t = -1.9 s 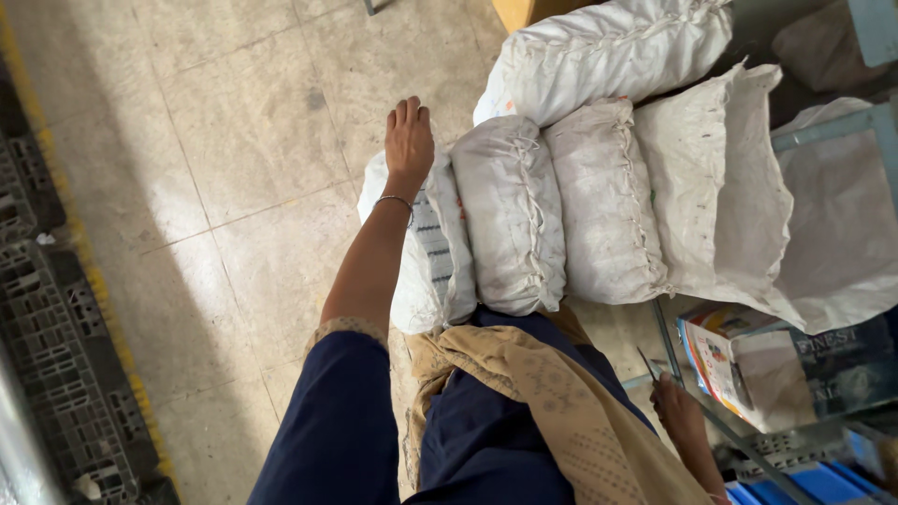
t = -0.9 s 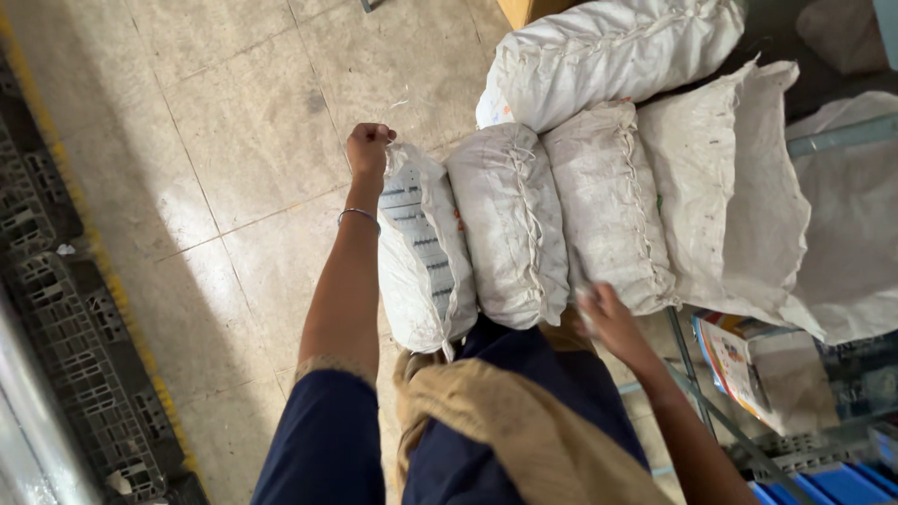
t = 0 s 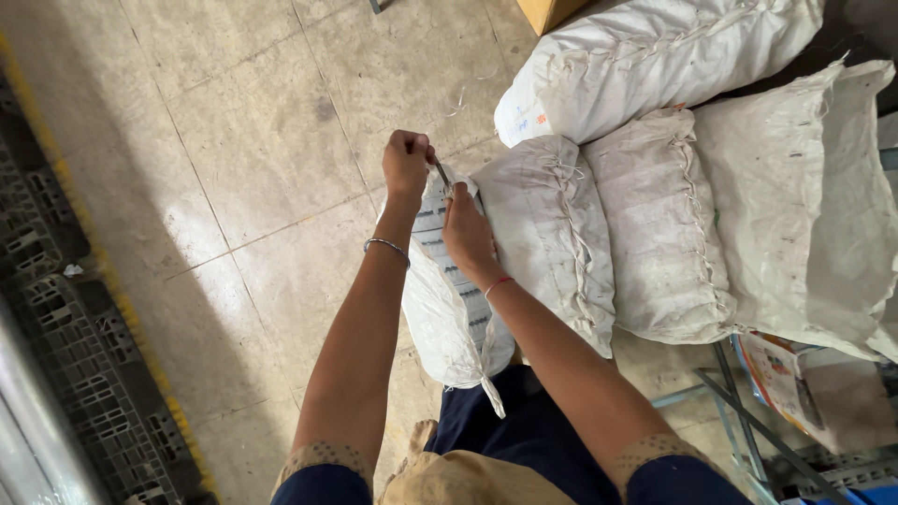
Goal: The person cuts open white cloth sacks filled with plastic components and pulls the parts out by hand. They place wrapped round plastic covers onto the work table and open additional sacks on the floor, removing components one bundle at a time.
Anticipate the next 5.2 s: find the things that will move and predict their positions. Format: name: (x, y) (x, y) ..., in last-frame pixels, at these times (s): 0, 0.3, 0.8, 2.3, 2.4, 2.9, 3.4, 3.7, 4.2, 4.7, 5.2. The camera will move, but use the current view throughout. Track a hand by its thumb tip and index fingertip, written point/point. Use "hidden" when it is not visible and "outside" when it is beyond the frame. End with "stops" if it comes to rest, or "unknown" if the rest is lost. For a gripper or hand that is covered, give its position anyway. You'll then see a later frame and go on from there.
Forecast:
white woven sack of plastic parts: (449, 292) (445, 295) (442, 298) (445, 270) (445, 270) (445, 270) (445, 270) (445, 270) (437, 273) (429, 270) (426, 282)
small metal scissors: (443, 177) (439, 184) (424, 205) (359, 279) (412, 294) (604, 346) (745, 376) (768, 331) (520, 277) (541, 282) (535, 307)
left hand: (424, 131)/(425, 137) (430, 149)/(431, 151) (423, 159)/(424, 160) outside (245, 22)/(260, 33) (572, 345)/(569, 339) (603, 404)/(609, 373) (505, 359)/(499, 336) (479, 300)/(478, 282) (441, 334)/(451, 319) (498, 351)/(498, 339)
right hand: (445, 193)/(452, 187) (431, 195)/(437, 181) (411, 198)/(426, 172) (374, 297)/(381, 282) (417, 306)/(421, 289) (589, 344)/(585, 350) (716, 373)/(730, 377) (743, 326)/(763, 325) (495, 284)/(524, 278) (533, 286)/(543, 278) (544, 319)/(554, 316)

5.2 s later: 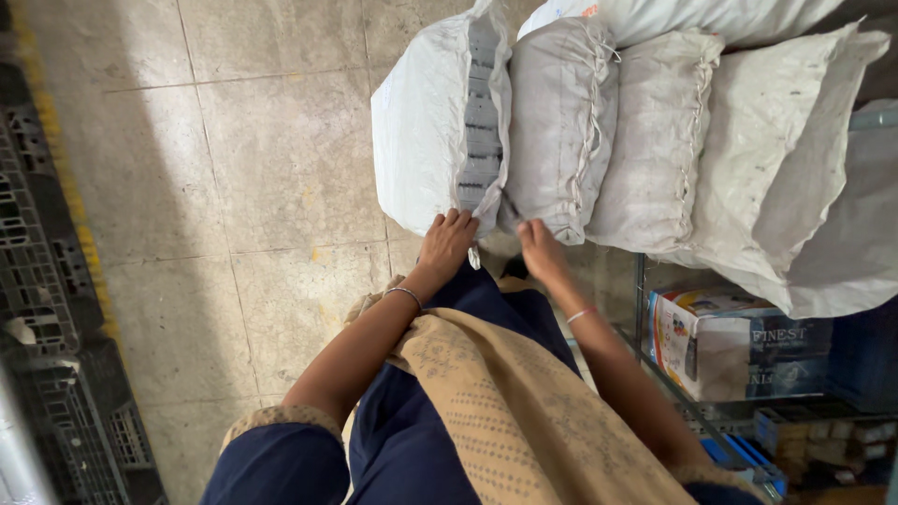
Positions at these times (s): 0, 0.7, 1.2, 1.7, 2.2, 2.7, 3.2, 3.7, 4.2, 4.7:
small metal scissors: (512, 210) (501, 230) (466, 248) (461, 247) (446, 245) (445, 254) (436, 250) (435, 254) (434, 261) (430, 269)
left hand: (470, 237)/(473, 226) (450, 225)/(449, 224) (444, 250)/(442, 252) (445, 254)/(443, 258) (441, 256)/(441, 263) (440, 260)/(441, 267) (432, 264)/(435, 269) (429, 264)/(433, 267) (427, 266)/(430, 268) (419, 271)/(421, 276)
right hand: (519, 221)/(525, 225) (499, 247)/(498, 256) (468, 262)/(477, 260) (469, 267)/(476, 264) (459, 266)/(459, 250) (454, 269)/(455, 260) (446, 271)/(450, 268) (440, 273)/(441, 273) (439, 274)/(439, 268) (432, 275)/(436, 272)

